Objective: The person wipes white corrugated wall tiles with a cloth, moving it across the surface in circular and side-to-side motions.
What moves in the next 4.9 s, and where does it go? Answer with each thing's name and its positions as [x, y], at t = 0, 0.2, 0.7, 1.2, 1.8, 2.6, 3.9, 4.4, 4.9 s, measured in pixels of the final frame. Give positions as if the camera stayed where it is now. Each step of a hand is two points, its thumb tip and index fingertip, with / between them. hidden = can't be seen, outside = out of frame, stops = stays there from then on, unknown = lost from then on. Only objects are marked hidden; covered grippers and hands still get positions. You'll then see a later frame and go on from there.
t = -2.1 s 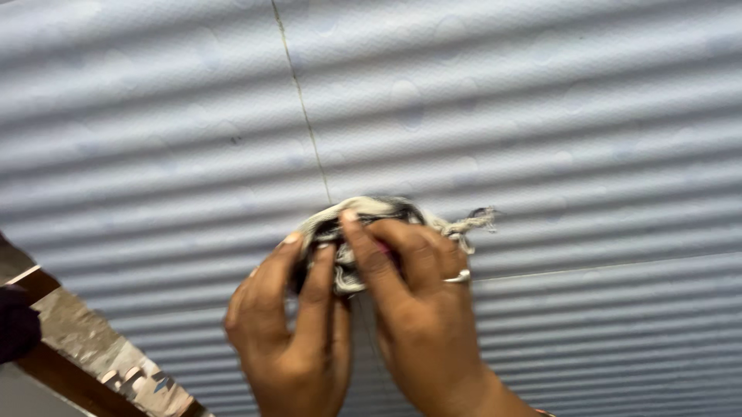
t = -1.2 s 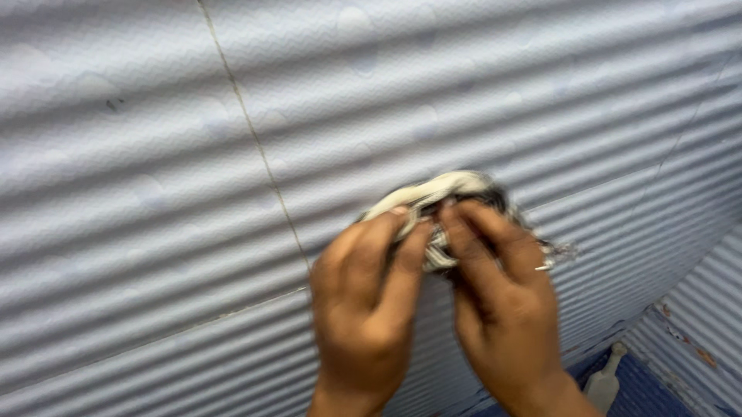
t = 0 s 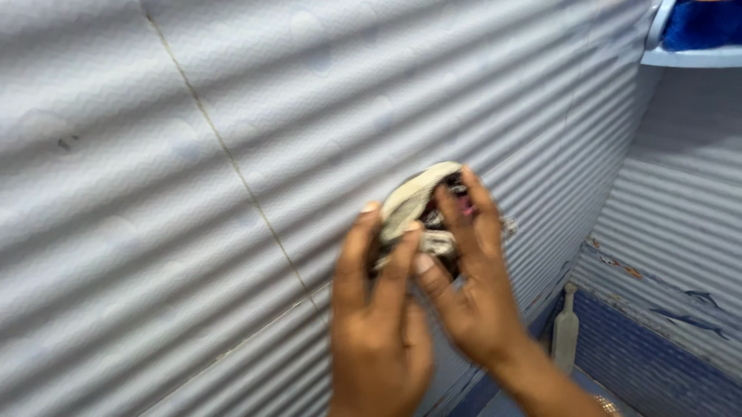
cream and black patterned cloth: [427, 214] [375, 230] [471, 144] [544, 115] [599, 73] [552, 108] [612, 5] [515, 18] [516, 51]
left hand: [401, 288]/[408, 230] [326, 313]/[330, 273] [386, 257]/[340, 205] [368, 226]/[324, 187] [488, 95]/[471, 43] [490, 97]/[463, 47] [486, 109]/[454, 60] [475, 119]/[441, 71] [472, 152]/[447, 108]
right hand: [421, 262]/[436, 189] [325, 315]/[344, 230] [437, 182]/[458, 118] [511, 143]/[552, 89] [569, 93]/[610, 45] [517, 154]/[550, 92] outside [473, 87]/outside unknown

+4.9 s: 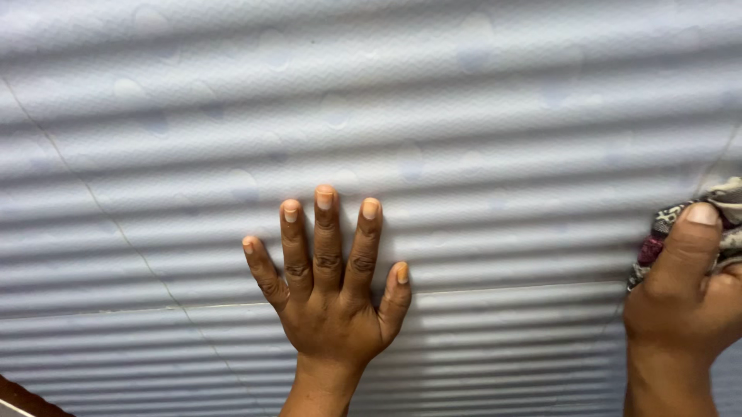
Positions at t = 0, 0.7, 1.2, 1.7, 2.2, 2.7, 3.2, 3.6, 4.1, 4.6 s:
cream and black patterned cloth: [488, 171] [497, 218] [508, 265] [347, 240] [431, 230] [220, 231] [495, 287] [300, 293] [544, 309] [401, 328]
left hand: [398, 262]/[370, 203] [371, 271]/[351, 215] [247, 271]/[199, 213] [209, 313]/[192, 233] [147, 283]/[104, 215] [115, 322]/[110, 236] [214, 306]/[177, 248] [204, 318]/[181, 250] [338, 324]/[323, 266] [335, 332]/[324, 264]

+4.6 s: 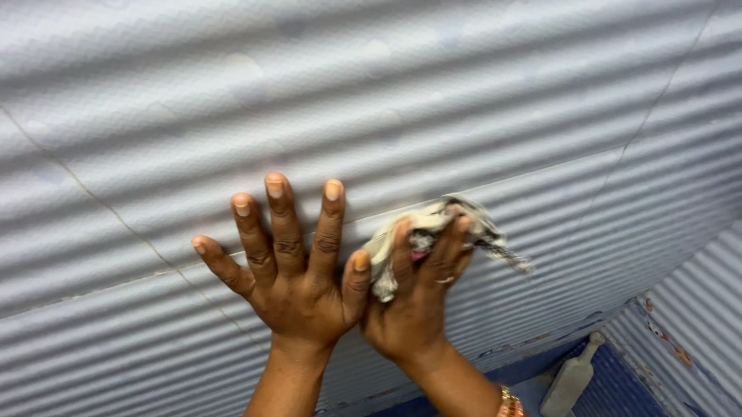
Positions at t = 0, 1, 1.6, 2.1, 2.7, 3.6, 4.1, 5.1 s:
cream and black patterned cloth: [423, 237] [405, 193] [489, 182] [130, 213] [155, 266] outside [122, 344] [191, 298]
left hand: [365, 252]/[336, 184] [345, 256]/[321, 208] [138, 290]/[43, 260] [98, 331]/[16, 284] [117, 384]/[69, 323] outside [117, 407]/[109, 352] [112, 385]/[63, 329]
right hand: [366, 274]/[415, 222] [349, 250]/[385, 185] [443, 205]/[518, 138] [114, 320]/[34, 266] [197, 335]/[116, 323] outside [153, 393]/[96, 378] [151, 371]/[124, 327]

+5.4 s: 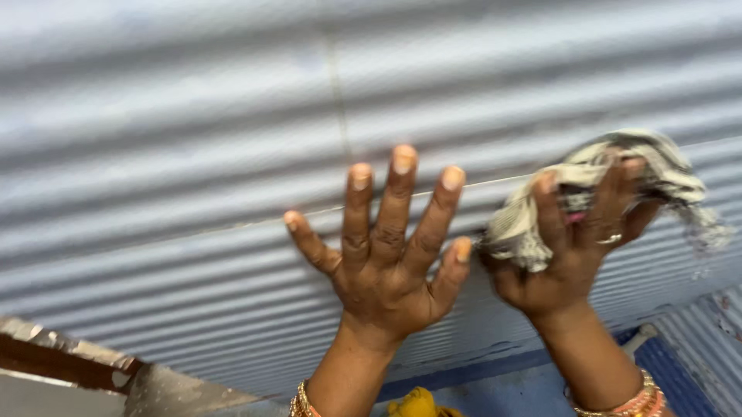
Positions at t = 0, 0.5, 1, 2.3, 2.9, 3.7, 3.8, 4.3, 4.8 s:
cream and black patterned cloth: [580, 191] [734, 184] outside outside outside outside outside outside outside
left hand: [458, 244]/[446, 180] [456, 231]/[440, 176] [720, 221]/outside outside outside outside outside outside [677, 179]/[664, 106]
right hand: [491, 246]/[539, 182] [672, 186]/outside [617, 200]/[734, 166] outside outside outside outside [691, 214]/outside outside

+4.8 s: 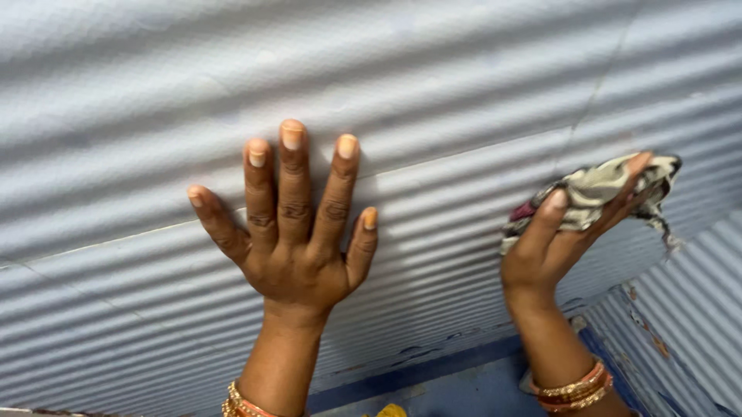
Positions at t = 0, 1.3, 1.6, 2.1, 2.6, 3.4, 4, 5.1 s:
cream and black patterned cloth: [597, 193] [476, 173] [407, 174] [522, 143] [221, 148] outside hidden hidden
left hand: [370, 205]/[347, 132] [329, 241]/[307, 181] [314, 247]/[305, 190] [177, 208]/[117, 139] [143, 251]/[114, 161] [195, 239]/[146, 170] unknown
right hand: [554, 194]/[632, 170] [404, 206]/[486, 146] [341, 225]/[403, 144] [487, 138]/[572, 91] [165, 227]/[166, 118] unknown

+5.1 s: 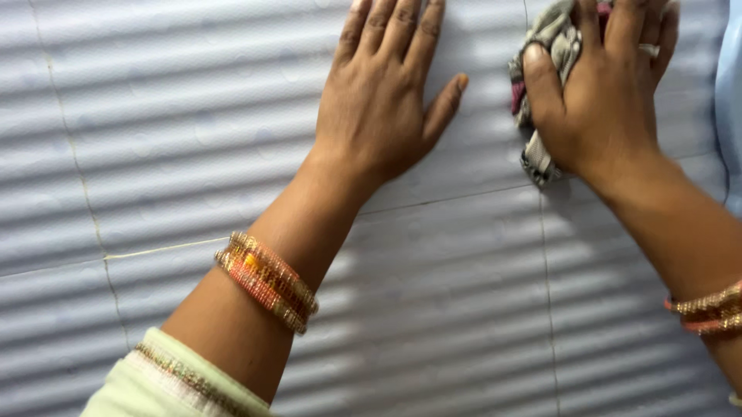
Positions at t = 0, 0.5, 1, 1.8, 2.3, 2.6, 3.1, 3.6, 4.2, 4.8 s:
cream and black patterned cloth: [554, 70] [514, 74] [580, 38] outside outside outside outside [461, 6] [257, 63] [361, 50]
left hand: [463, 80]/outside [463, 70]/outside [462, 74]/outside [444, 76]/[420, 10] [426, 52]/outside [424, 52]/outside [420, 60]/outside [321, 179]/[320, 93] [226, 191]/[188, 77] [28, 235]/[6, 146]
right hand: [528, 62]/outside [495, 59]/outside outside outside [376, 42]/outside outside [359, 29]/outside [438, 12]/outside [218, 149]/[208, 59] [335, 55]/outside

